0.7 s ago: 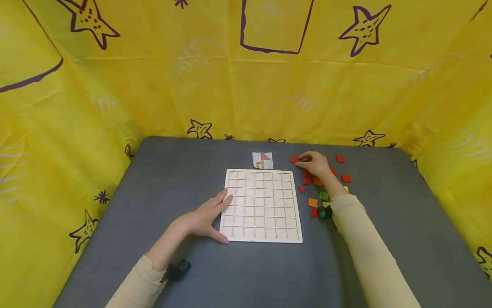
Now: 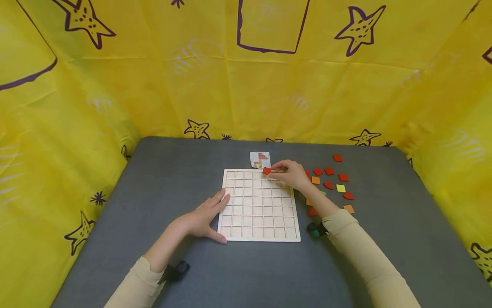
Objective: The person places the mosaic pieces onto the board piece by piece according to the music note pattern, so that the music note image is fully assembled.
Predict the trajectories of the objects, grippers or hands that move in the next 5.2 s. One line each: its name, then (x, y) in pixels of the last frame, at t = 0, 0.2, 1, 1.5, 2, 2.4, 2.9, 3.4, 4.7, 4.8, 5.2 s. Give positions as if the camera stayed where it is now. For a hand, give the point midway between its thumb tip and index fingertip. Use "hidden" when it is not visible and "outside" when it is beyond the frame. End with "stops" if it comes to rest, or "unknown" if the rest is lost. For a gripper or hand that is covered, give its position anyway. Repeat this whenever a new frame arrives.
red square tile: (267, 171) (261, 174) (257, 175) stops
red triangle tile: (306, 179) (306, 179) (306, 179) (306, 179) (306, 179) (307, 179) (306, 178) (287, 175) (265, 175) stops
right hand: (269, 173) (262, 176) (258, 176) (286, 173) (311, 179) (307, 181) (306, 180) (285, 178) (275, 172) (284, 171) (307, 173)

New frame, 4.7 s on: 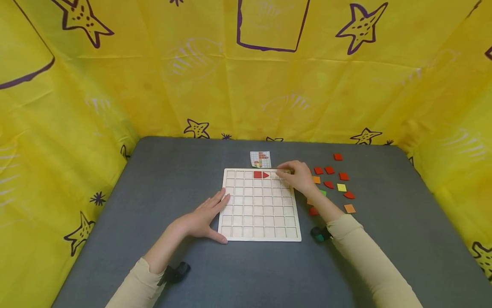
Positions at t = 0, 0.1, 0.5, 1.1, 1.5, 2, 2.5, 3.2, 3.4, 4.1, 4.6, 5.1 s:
red square tile: (305, 172) (305, 172) (305, 172) (304, 171) (297, 172) (280, 174) (262, 180) (258, 182) stops
right hand: (276, 171) (285, 170) (307, 172) (307, 173) (298, 173) (281, 176) (262, 183) (259, 184) (264, 181) (311, 174) (322, 171) (321, 172)

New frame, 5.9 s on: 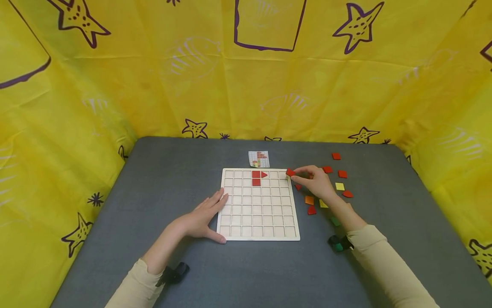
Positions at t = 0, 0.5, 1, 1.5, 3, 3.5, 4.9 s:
red square tile: (291, 173) (270, 179) (266, 182) stops
red triangle tile: hidden hidden hidden hidden (295, 178) (277, 178) (274, 182)
right hand: (291, 176) (271, 181) (266, 183) (275, 180) (295, 180) (276, 182) (273, 185)

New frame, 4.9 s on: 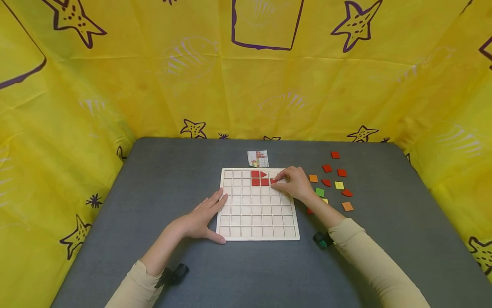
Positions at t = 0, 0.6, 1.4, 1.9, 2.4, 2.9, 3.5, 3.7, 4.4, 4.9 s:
red square tile: (327, 169) (327, 169) (327, 169) (326, 168) (311, 165) (280, 176) (257, 190) stops
right hand: (272, 185) (291, 175) (331, 171) (330, 171) (312, 167) (281, 179) (257, 193) (256, 193) (284, 180) (326, 174)

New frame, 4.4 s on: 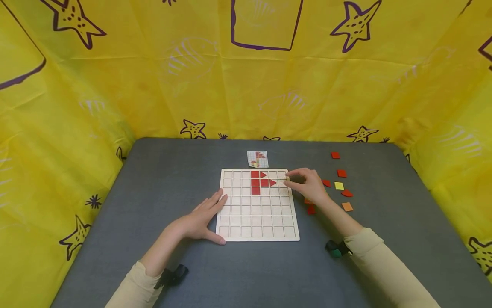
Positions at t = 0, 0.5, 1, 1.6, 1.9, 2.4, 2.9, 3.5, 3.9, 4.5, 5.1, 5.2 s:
red square tile: (341, 173) (341, 173) (341, 173) (340, 173) (334, 172) (303, 173) (276, 184) (266, 191) stops
right hand: (284, 180) (326, 174) (343, 173) (343, 176) (337, 174) (305, 177) (277, 187) (267, 193) (273, 184) (332, 159) (337, 158) (337, 158)

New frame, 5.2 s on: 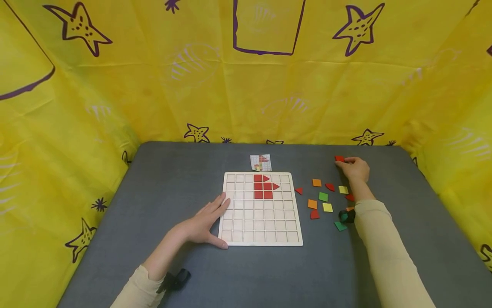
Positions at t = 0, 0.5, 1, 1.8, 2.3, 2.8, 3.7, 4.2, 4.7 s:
red square tile: (340, 158) (336, 159) (323, 164) (284, 194) (278, 195) stops
red triangle tile: (300, 191) (300, 191) (300, 191) hidden hidden hidden (299, 190) (299, 188) (289, 193)
right hand: (342, 161) (340, 161) (327, 167) (286, 195) (280, 196) (287, 192) (300, 193) (300, 192) (290, 197)

